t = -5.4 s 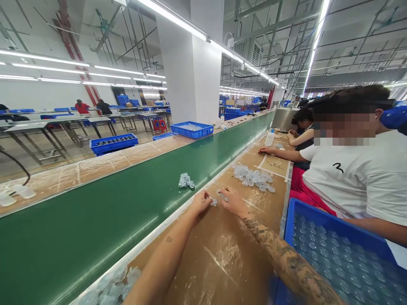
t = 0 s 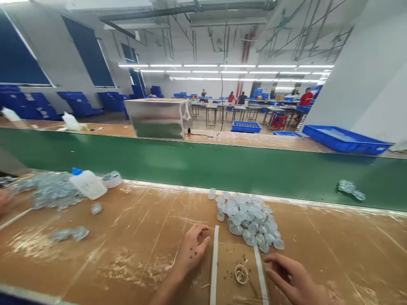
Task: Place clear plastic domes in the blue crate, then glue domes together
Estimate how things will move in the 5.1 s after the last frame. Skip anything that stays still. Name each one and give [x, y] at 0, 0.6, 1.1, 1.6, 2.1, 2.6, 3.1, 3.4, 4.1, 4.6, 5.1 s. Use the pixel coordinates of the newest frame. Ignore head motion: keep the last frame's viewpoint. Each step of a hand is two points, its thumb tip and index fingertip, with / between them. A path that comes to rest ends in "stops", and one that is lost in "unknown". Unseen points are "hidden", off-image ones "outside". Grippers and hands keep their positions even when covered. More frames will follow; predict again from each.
clear round plastic dome: hidden [214, 226] [227, 248] [241, 265] [240, 262] [246, 269] [248, 273] [248, 273] [186, 260] hidden hidden
clear plastic dome assembly: [79, 233] [79, 233] [79, 233] [79, 233] [79, 233] [79, 233] [79, 233] [79, 233] [79, 233] [78, 232] [164, 229]
thin wooden glue stick: [251, 284] [243, 271] [247, 270] [257, 258] [257, 266] [260, 266] [261, 263] [259, 270] hidden hidden hidden
left hand: [208, 236]/[211, 231] [219, 227]/[218, 226] [227, 249]/[225, 240] [245, 277]/[240, 259] [243, 273]/[237, 254] [246, 273]/[243, 260] [251, 282]/[247, 265] [250, 280]/[247, 263] [184, 270]/[186, 252] unknown
right hand: [271, 270]/[268, 270] [245, 265]/[248, 270] [236, 251]/[253, 273] [277, 244]/[269, 270] [279, 253]/[271, 281] [287, 254]/[277, 283] [286, 247]/[276, 276] [286, 250]/[276, 280] [222, 238]/[242, 252] [68, 239]/[69, 233] [156, 221]/[155, 227]

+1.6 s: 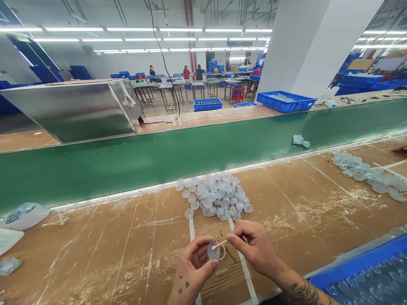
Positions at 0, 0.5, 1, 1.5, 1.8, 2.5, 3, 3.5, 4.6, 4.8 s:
clear round plastic dome: [214, 250] [213, 247] [217, 253] [221, 254] [221, 253] [158, 271] hidden hidden hidden hidden
clear plastic dome assembly: outside outside outside outside outside outside outside [116, 256] [185, 268] [175, 260]
thin wooden glue stick: [222, 243] [225, 249] [228, 246] [229, 241] [228, 249] hidden hidden hidden hidden hidden
left hand: [218, 260]/[213, 242] [216, 256]/[209, 240] [217, 258]/[214, 245] [224, 262]/[220, 246] [223, 260]/[220, 243] [156, 283]/[157, 262] unknown
right hand: [234, 228]/[236, 246] [237, 235]/[240, 254] [245, 233]/[245, 252] [243, 225]/[244, 246] [243, 229]/[243, 251] [188, 236]/[215, 234] outside [90, 258]/[103, 258] [199, 244]/[179, 229] [177, 231]/[172, 218]

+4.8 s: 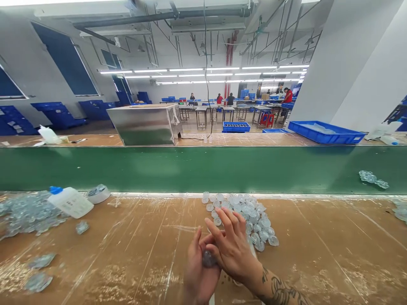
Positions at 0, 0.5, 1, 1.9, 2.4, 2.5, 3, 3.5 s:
clear plastic dome assembly: [209, 258] [206, 254] [215, 269] [291, 246] [298, 244] stops
thin wooden glue stick: hidden hidden hidden [247, 283] [240, 272] [240, 275] [244, 261] [238, 258]
clear round plastic dome: hidden hidden hidden [212, 227] [206, 241] [206, 251] [219, 261] [227, 267]
left hand: [207, 228]/[223, 232] [200, 229]/[209, 233] unknown
right hand: [216, 231]/[207, 222] [229, 263]/[211, 239] [213, 269]/[218, 268] [290, 249]/[290, 248] [247, 261]/[243, 266] [242, 264]/[245, 273] [253, 240]/[257, 265] [249, 241]/[249, 265]

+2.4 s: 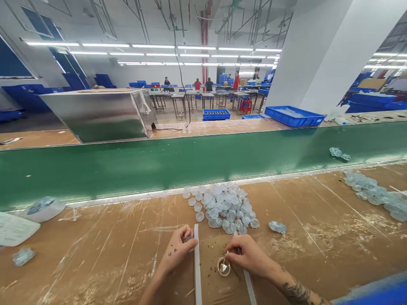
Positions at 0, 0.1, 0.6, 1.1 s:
thin wooden glue stick: [225, 261] [226, 263] [228, 254] [220, 254]
clear round plastic dome: [189, 239] [189, 248] [200, 256] [211, 259]
left hand: [197, 237]/[186, 238] [200, 244]/[194, 244] [199, 262]/[202, 247] [214, 269]/[211, 249]
right hand: [230, 252]/[227, 256] [226, 255]/[230, 262] [234, 237]/[240, 256] [229, 241]/[231, 260]

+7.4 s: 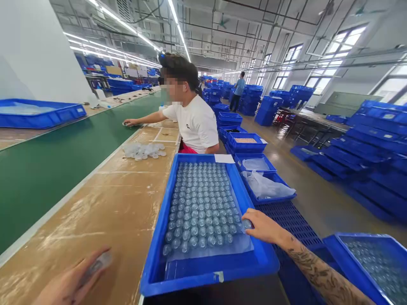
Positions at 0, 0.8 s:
right hand: [252, 225]/[243, 221] [246, 237]/[245, 233]

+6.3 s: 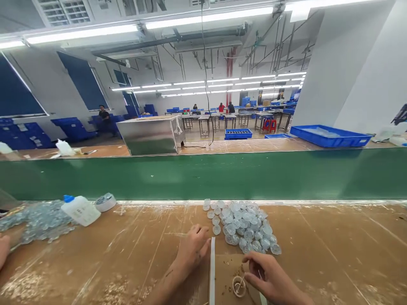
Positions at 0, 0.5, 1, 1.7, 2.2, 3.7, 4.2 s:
thin wooden glue stick: [242, 286] [240, 281] [238, 277] [238, 258] [242, 260] stops
clear round plastic dome: hidden hidden [218, 262] [229, 271] [229, 266] [231, 276] [233, 281]
left hand: [206, 240]/[209, 233] [219, 247]/[213, 241] [217, 266]/[219, 254] [232, 278]/[228, 262] [229, 276]/[226, 258] [231, 282]/[229, 266] [231, 287]/[230, 269]

